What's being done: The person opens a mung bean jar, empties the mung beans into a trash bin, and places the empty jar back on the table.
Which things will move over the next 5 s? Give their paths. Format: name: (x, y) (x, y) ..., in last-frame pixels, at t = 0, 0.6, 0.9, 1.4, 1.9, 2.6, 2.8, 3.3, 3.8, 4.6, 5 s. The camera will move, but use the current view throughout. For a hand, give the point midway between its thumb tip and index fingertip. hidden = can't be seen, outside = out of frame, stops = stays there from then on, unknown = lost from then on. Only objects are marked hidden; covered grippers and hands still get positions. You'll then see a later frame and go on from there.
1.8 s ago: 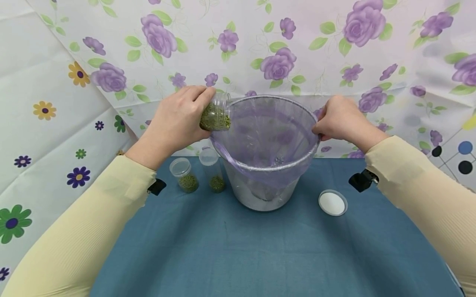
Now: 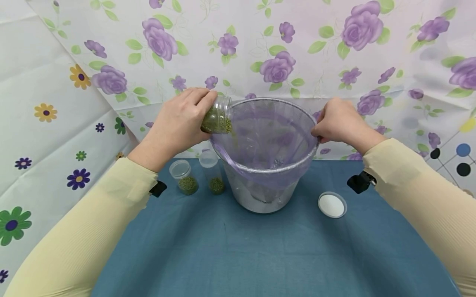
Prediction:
wide clear plastic jar: (216, 116) (217, 114) (218, 114) (218, 114) (219, 114) (220, 115) (220, 114) (222, 113) (224, 112) stops
left hand: (212, 116) (213, 116) (213, 116) (214, 116) (215, 116) (216, 115) (216, 115) (217, 114) (219, 113) stops

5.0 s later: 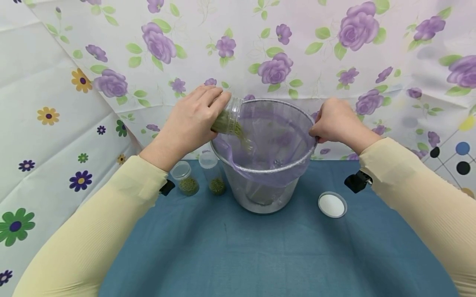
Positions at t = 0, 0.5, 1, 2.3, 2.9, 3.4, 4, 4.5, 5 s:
wide clear plastic jar: (225, 115) (226, 114) (226, 113) (228, 112) (231, 112) (234, 112) (235, 113) stops
left hand: (220, 114) (220, 114) (221, 113) (222, 110) (224, 106) (226, 104) (229, 102) (231, 104) (233, 106)

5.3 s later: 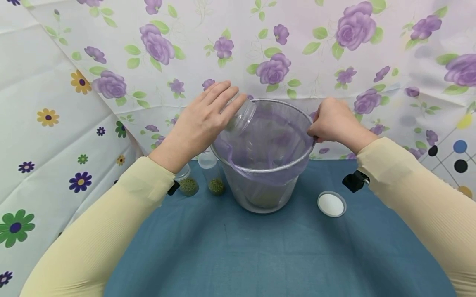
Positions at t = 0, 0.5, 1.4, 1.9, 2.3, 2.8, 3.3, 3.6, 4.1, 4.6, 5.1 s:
wide clear plastic jar: (239, 114) (238, 113) (241, 115) (243, 113) (241, 115) (243, 116) (240, 116) (232, 115) (222, 116) (208, 131) (230, 123)
left hand: (232, 105) (233, 106) (235, 106) (235, 104) (235, 105) (236, 104) (234, 107) (228, 108) (218, 117) (211, 131) (222, 115)

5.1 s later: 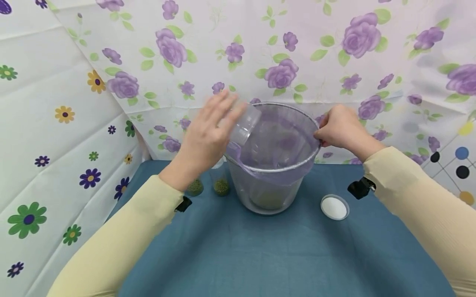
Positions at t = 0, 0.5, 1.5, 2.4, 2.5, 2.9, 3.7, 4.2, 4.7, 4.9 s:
wide clear plastic jar: (242, 123) (253, 121) (255, 121) (214, 133) (201, 139) (194, 171) (260, 222) (269, 226) stops
left hand: (234, 116) (245, 116) (248, 114) (215, 132) (204, 137) (197, 170) (259, 221) (268, 225) stops

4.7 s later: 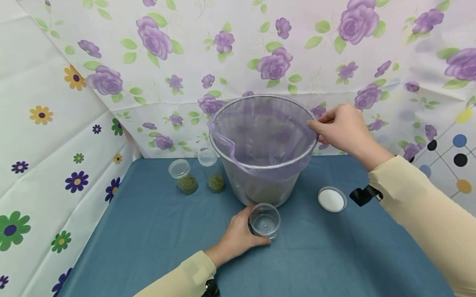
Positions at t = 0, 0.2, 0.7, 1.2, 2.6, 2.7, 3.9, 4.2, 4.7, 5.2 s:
small clear mung bean jar: (184, 177) (184, 177) (184, 177) (184, 177) (184, 177) (184, 177) (190, 196) (199, 206) (223, 204) (246, 208)
translucent screw lid: (178, 168) (178, 168) (178, 168) (178, 168) (178, 168) (178, 168) (187, 188) (194, 197) (219, 196) (247, 201)
left hand: (263, 220) (262, 220) (259, 221) (241, 211) (177, 178) (178, 177) (193, 194) (203, 202) (226, 203) (246, 205)
right hand: (305, 127) (309, 125) (320, 145) (322, 179) (308, 207) (307, 207) (302, 212) (302, 211) (303, 204) (300, 199)

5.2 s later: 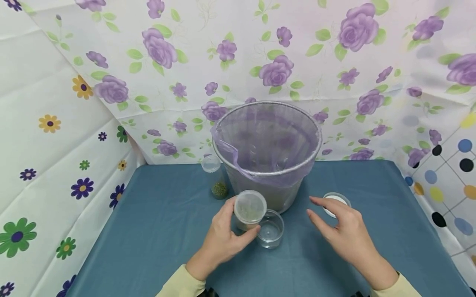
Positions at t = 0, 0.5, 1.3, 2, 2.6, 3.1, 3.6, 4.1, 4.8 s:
small clear mung bean jar: (249, 214) (261, 212) (270, 217) (269, 220) (269, 223) stops
translucent screw lid: (250, 206) (272, 208) (286, 216) (286, 220) stops
left hand: (249, 210) (257, 209) (265, 213) (265, 216) (266, 219) (263, 217) stops
right hand: (304, 205) (293, 207) (278, 214) (278, 219) (277, 220) (277, 218) (273, 213) (273, 222) (275, 211)

